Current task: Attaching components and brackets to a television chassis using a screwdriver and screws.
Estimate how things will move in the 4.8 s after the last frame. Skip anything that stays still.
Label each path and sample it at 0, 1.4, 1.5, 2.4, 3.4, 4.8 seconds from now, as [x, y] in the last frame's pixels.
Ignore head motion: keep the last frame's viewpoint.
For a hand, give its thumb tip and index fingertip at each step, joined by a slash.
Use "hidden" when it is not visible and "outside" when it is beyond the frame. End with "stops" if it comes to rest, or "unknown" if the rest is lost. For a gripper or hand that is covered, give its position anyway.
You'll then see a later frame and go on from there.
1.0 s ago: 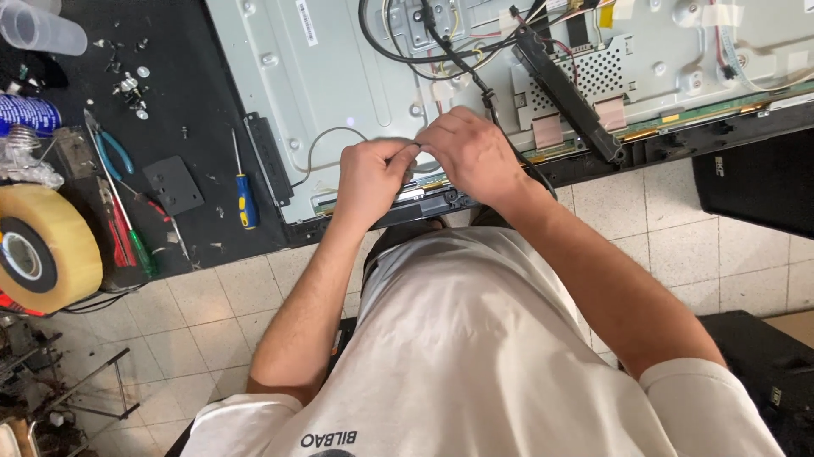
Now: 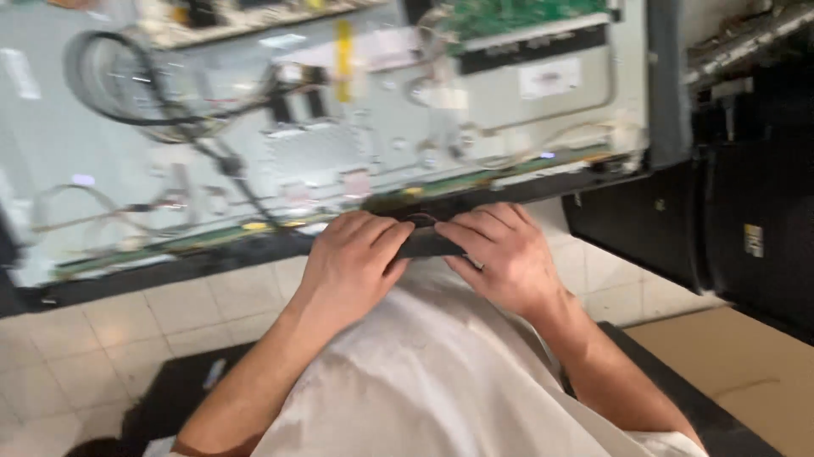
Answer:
long black plastic speaker bar: [426, 242] [551, 195] [539, 197] [528, 202] [542, 196] [540, 194]
left hand: [406, 256]/[411, 225] [514, 214]/[498, 180] [483, 221]/[480, 201] [489, 223]/[483, 204] [482, 215]/[468, 205] [483, 215]/[471, 198]
right hand: [442, 251]/[441, 228] [610, 189]/[625, 167] [609, 190]/[623, 168] [558, 184]/[559, 166] [590, 187]/[604, 161] [602, 186]/[614, 169]

